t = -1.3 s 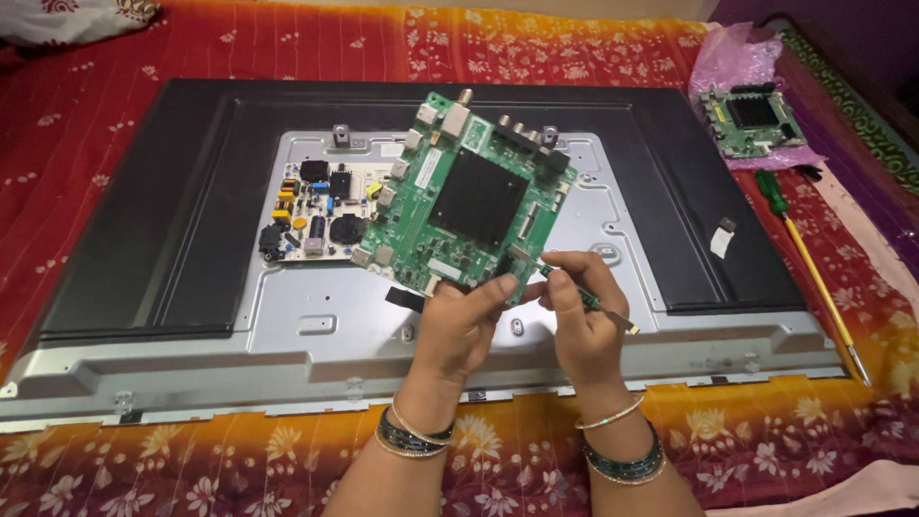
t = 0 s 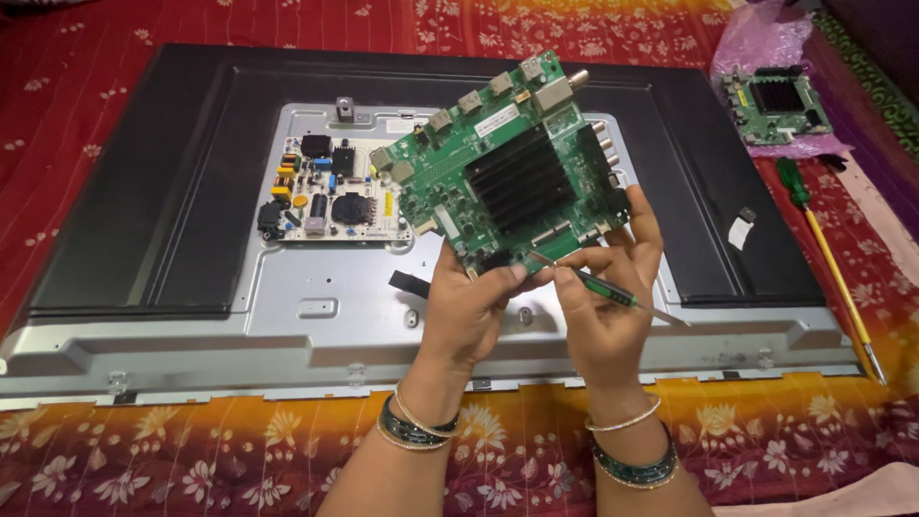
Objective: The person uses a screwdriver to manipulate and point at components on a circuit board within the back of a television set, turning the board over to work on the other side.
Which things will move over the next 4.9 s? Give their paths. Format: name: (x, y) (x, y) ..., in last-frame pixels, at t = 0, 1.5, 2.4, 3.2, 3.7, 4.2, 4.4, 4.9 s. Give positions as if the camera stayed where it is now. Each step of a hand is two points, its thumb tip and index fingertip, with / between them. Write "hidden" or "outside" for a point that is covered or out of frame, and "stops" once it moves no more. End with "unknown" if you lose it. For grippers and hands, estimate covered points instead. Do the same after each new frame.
small green-handled flat metal screwdriver tool: (606, 290) (603, 288) (601, 287) (609, 286) (606, 288) (628, 286) (627, 285) (620, 283)

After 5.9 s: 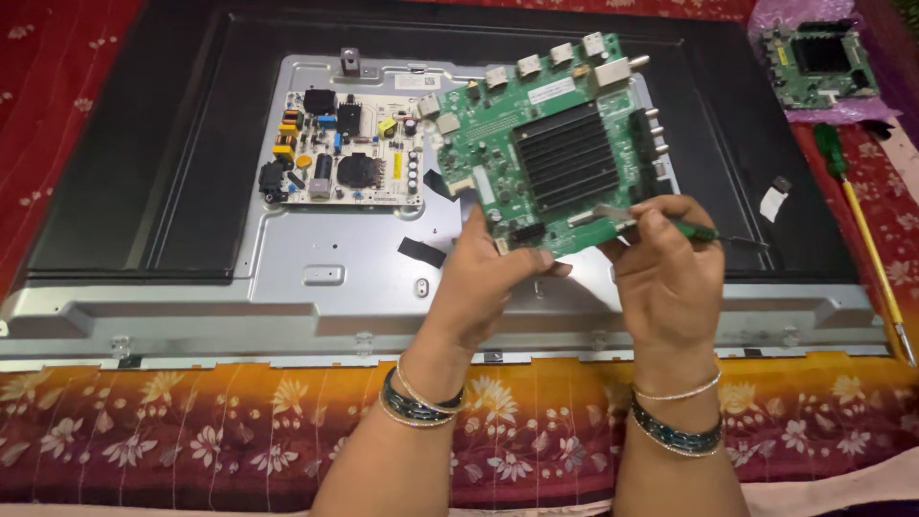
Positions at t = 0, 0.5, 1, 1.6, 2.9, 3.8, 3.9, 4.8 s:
green circuit board with large black heatsink: (551, 151) (704, 126) (464, 183) (372, 169) (439, 153) (526, 167) (527, 156) (511, 143)
small green-handled flat metal screwdriver tool: (686, 228) (731, 279) (545, 351) (628, 198) (747, 254) (627, 199) (625, 184) (558, 179)
left hand: (548, 250)/(533, 188) (565, 246)/(522, 177) (390, 229)/(465, 173) (344, 235)/(375, 184) (400, 180)/(430, 160) (439, 164)/(506, 151) (439, 148)/(509, 138) (405, 130)/(495, 117)
right hand: (650, 218)/(638, 214) (692, 223)/(698, 227) (492, 337)/(502, 322) (607, 182)/(603, 180) (716, 242)/(711, 242) (597, 173)/(599, 159) (605, 171)/(609, 141) (556, 175)/(547, 164)

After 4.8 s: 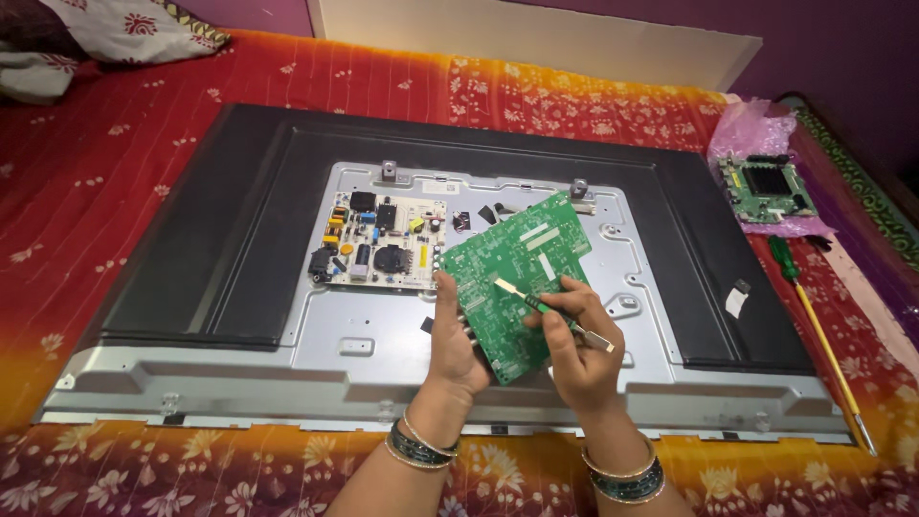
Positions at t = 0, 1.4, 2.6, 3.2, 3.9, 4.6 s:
small green-handled flat metal screwdriver tool: (553, 314) (544, 330) (543, 324) (541, 324) (534, 324) (532, 322)
left hand: (437, 272)/(505, 259) (436, 279)/(502, 258) (439, 284)/(505, 267) (440, 287)/(505, 269) stops
right hand: (551, 313)/(545, 301) (528, 324)/(528, 310) (526, 319)/(529, 303) (521, 322)/(528, 302) (514, 328)/(523, 304) (509, 333)/(525, 300)

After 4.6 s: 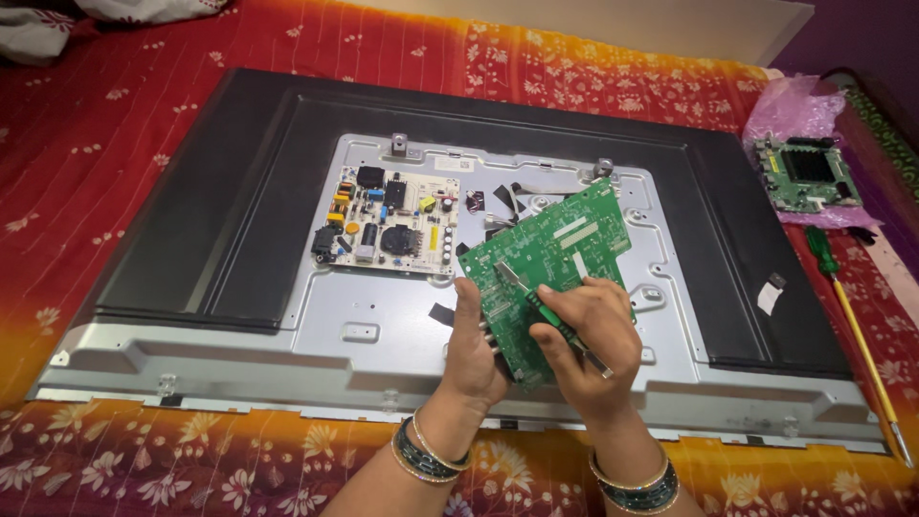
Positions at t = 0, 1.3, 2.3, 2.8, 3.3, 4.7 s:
green circuit board with large black heatsink: (543, 276) (565, 287) (563, 288) (562, 290) (558, 291) (837, 405)
small green-handled flat metal screwdriver tool: (551, 317) (554, 321) (547, 315) (524, 318) (513, 321) hidden
left hand: (457, 280)/(525, 263) (455, 278)/(537, 276) (453, 282)/(535, 278) (489, 289)/(539, 293) (507, 283)/(530, 284) (797, 447)/(785, 427)
right hand: (527, 327)/(544, 293) (541, 322)/(545, 295) (539, 320)/(542, 288) (514, 342)/(520, 300) (481, 402)/(519, 284) (484, 510)/(434, 483)

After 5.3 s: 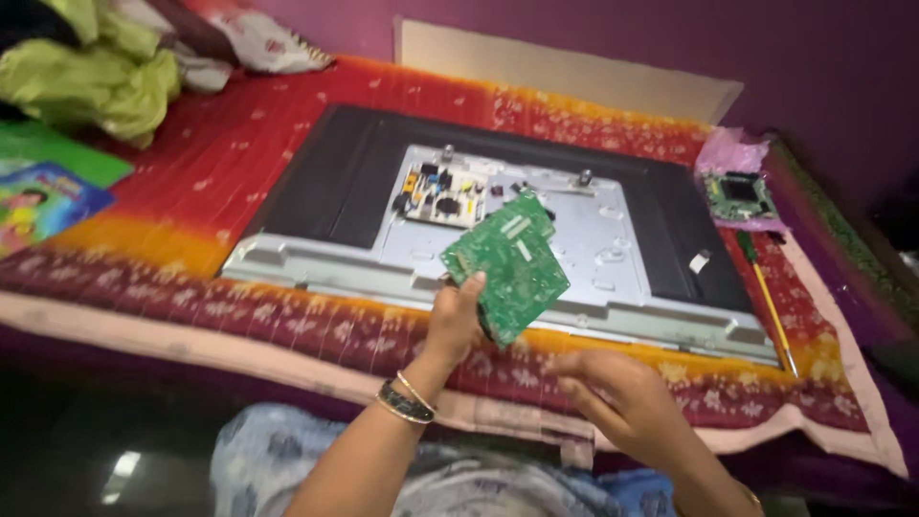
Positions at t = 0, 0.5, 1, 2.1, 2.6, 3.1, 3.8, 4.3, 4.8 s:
green circuit board with large black heatsink: (507, 267) (514, 275) (521, 284) (542, 292) (554, 307) (533, 300) (533, 302) stops
small green-handled flat metal screwdriver tool: hidden hidden (504, 319) (534, 316) (559, 334) (560, 341) (542, 348) (537, 353) (534, 358)
left hand: (482, 278)/(497, 273) (481, 295)/(488, 281) (502, 304)/(508, 303) (508, 302)/(521, 292) (532, 319)/(540, 309) (448, 291)/(502, 282) (448, 289)/(507, 284) stops
right hand: (564, 389)/(553, 376) (496, 338)/(504, 316) (509, 338)/(517, 314) (535, 332)/(534, 305) (544, 320)/(542, 299) (538, 332)/(532, 310) (525, 341)/(521, 315) (520, 344)/(520, 322) (518, 347)/(517, 328)

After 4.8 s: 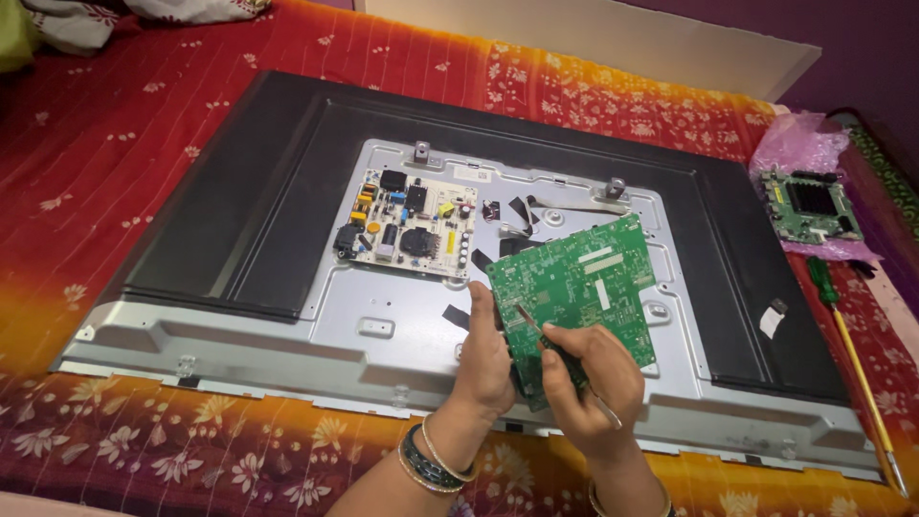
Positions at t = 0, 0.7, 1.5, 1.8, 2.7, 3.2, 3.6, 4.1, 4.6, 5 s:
left hand: (473, 284)/(542, 283) (474, 286)/(541, 287) (475, 288)/(542, 291) (476, 287)/(543, 288) (479, 291)/(547, 296) stops

